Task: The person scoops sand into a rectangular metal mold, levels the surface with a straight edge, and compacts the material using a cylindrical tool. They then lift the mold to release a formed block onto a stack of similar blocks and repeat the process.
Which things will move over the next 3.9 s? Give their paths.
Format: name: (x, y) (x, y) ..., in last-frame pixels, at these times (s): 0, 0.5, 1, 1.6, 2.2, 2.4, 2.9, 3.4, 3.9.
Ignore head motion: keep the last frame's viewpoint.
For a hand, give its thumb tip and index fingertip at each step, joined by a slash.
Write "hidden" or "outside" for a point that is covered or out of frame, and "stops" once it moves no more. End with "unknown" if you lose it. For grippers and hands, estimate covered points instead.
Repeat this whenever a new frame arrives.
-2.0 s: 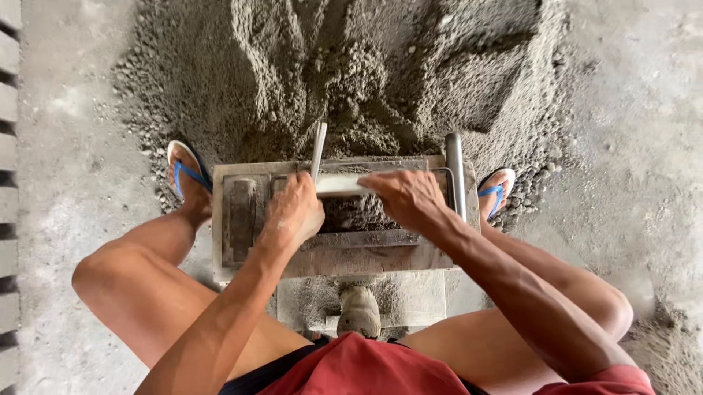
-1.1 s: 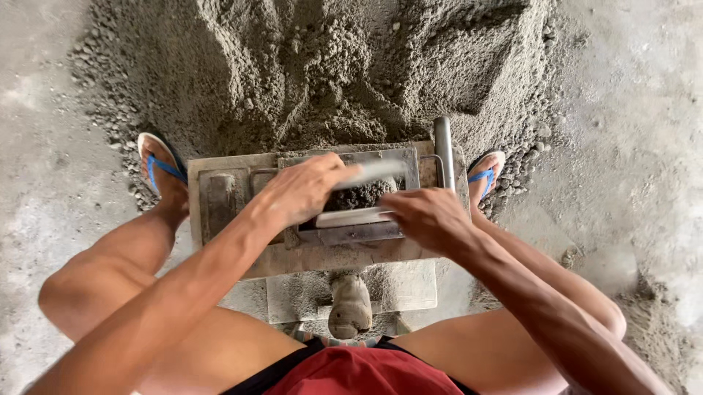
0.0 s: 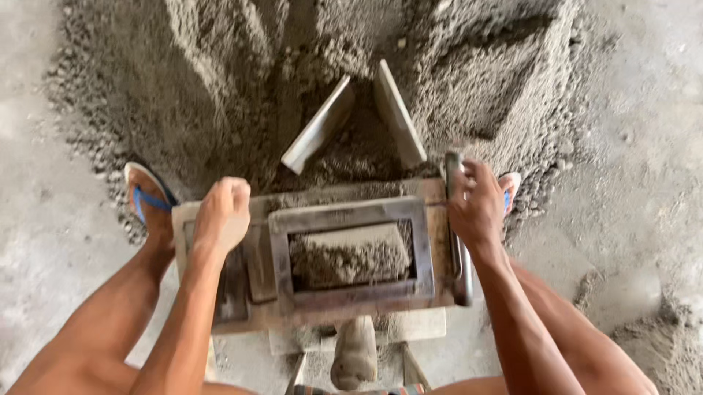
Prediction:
light wooden tamper with block handle: hidden hidden (171, 375) (51, 381) (350, 278) (362, 266) (358, 261) (336, 267) (335, 252)
steel cylindrical rod: (458, 230) (458, 230) (458, 230) (458, 230) (455, 227) (454, 222) (499, 235) (415, 370) (397, 341)
left hand: (245, 193)/(244, 192) (156, 232)/(167, 219) (179, 354)/(158, 353) (40, 384)/(39, 370) (397, 307)/(368, 257) (412, 296)/(387, 252) (411, 282)/(386, 249) (333, 321)/(316, 242) (317, 307)/(308, 236)
right hand: (455, 177)/(462, 167) (439, 223)/(447, 237) (35, 379)/(67, 365) outside/(10, 362) (445, 226)/(457, 218) (447, 217)/(465, 211) (508, 218)/(492, 226) (399, 359)/(400, 356) (375, 334)/(379, 337)

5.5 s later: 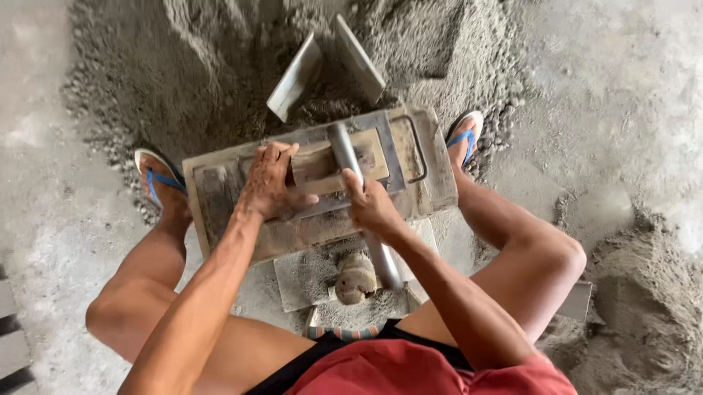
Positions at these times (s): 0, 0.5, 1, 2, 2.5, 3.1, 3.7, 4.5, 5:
light wooden tamper with block handle: (327, 161) (311, 175) (249, 195) (218, 259) (215, 285) (210, 321) stops
steel cylindrical rod: (364, 206) (380, 209) (296, 146) (400, 152) stops
flat metal scraper with folded edge: (577, 301) (577, 301) (577, 301) hidden hidden hidden hidden (513, 293) (620, 314)
left hand: (316, 208)/(297, 150) (305, 208)/(279, 156) (251, 223)/(224, 196) (221, 268)/(198, 259) (174, 163)/(156, 136) (362, 200)/(344, 167) (672, 272)/(665, 241) (607, 273)/(585, 259) (664, 254)/(639, 238)
right hand: (351, 171)/(348, 198) (353, 171)/(355, 205) (268, 178)/(252, 166) (209, 272)/(204, 249) (222, 204)/(214, 183) (365, 195)/(351, 160) (566, 271)/(573, 269) (501, 283)/(488, 300) (572, 313)/(577, 325)

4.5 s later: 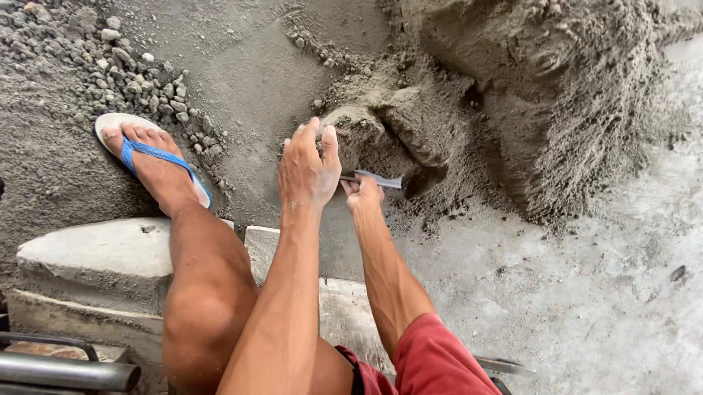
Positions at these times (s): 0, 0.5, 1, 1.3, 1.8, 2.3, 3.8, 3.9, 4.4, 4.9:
flat metal scraper with folded edge: (368, 173) (392, 149) outside outside outside outside outside outside outside outside
left hand: (329, 130)/(316, 123) (260, 112)/(252, 97) outside outside outside outside outside outside outside outside
right hand: (356, 173)/(377, 184) (390, 170)/(412, 166) outside outside outside outside outside outside outside/(17, 386) outside

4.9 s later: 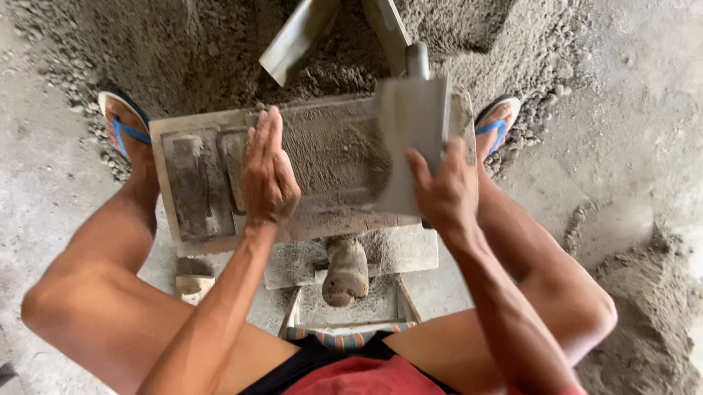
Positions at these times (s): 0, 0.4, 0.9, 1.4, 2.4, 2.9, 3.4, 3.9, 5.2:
steel cylindrical rod: (418, 64) (418, 64) (418, 64) (418, 64) (418, 64) (434, 139) (430, 136) (442, 188) (365, 186)
flat metal scraper with folded edge: (411, 145) (396, 161) outside hidden hidden hidden hidden (605, 342) (605, 342)
dark press plate with block handle: (197, 184) (197, 184) (197, 184) (200, 183) (207, 181) (321, 150) (350, 152) (353, 153) (343, 156)
left hand: (283, 159)/(282, 120) (271, 171)/(274, 124) (684, 243)/(691, 223) (672, 296)/(663, 278) (219, 176)/(188, 194) (335, 183)/(305, 148) (378, 189)/(357, 153) (391, 183)/(373, 133) (333, 213)/(312, 145)
right hand: (421, 159)/(453, 156) (396, 172)/(441, 154) outside (638, 318)/(669, 314) (359, 175)/(351, 161) (461, 169)/(454, 174) (467, 163)/(456, 166) (474, 182)/(471, 168) (349, 187)/(356, 209)

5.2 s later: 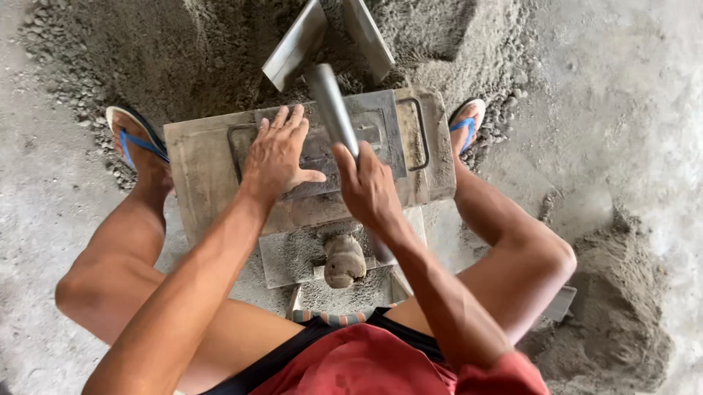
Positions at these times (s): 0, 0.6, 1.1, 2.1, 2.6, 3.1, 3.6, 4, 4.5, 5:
rectangular metal mold with handles: (332, 145) (332, 145) (332, 145) (332, 145) (336, 150) (347, 191) (336, 172) (365, 280) (349, 250) (331, 248)
steel cylindrical rod: (351, 162) (364, 167) (348, 172) (419, 169) (435, 129) (432, 146) stops
dark press plate with block handle: (333, 140) (332, 143) (334, 138) (336, 142) (336, 142) (350, 184) (336, 173) (365, 284) (368, 318) (370, 276)
left hand: (326, 184)/(307, 127) (330, 185)/(309, 128) (325, 182)/(309, 125) (290, 137)/(259, 112) (242, 121)/(245, 137) (257, 185)/(264, 205) unknown
right hand: (340, 150)/(345, 174) (348, 152)/(354, 179) (340, 151)/(342, 180) (414, 146)/(402, 173) (435, 132)/(446, 126) (400, 115)/(397, 116) (424, 169)/(415, 171) (445, 225)/(434, 236) (410, 226)/(404, 232) (421, 292)/(420, 266)

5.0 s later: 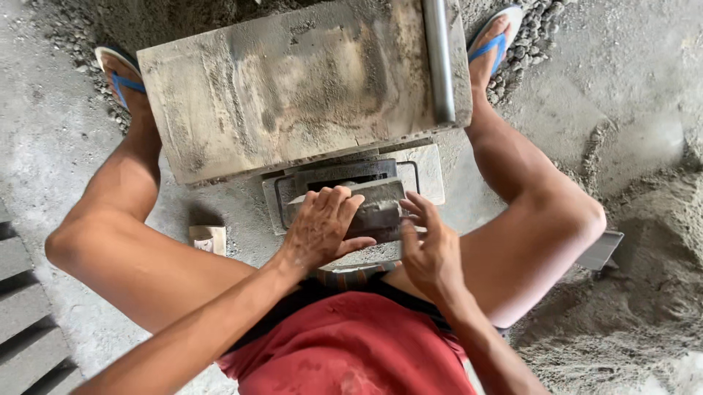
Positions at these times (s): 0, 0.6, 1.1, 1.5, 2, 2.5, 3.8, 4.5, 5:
dark press plate with block handle: (362, 216) (340, 190) (189, 109) (194, 104) (194, 104) hidden hidden hidden hidden
gray concrete block on a thin board: (368, 194) (368, 194) (368, 194) (368, 194) (356, 210) outside hidden outside outside
left hand: (375, 244)/(356, 202) (353, 211)/(334, 176) (201, 102)/(185, 108) (232, 168)/(253, 176) (269, 193)/(301, 201) outside unknown
right hand: (409, 225)/(408, 195) (382, 196)/(380, 149) (188, 79)/(163, 60) (424, 131)/(413, 122) (424, 182)/(417, 189) outside unknown

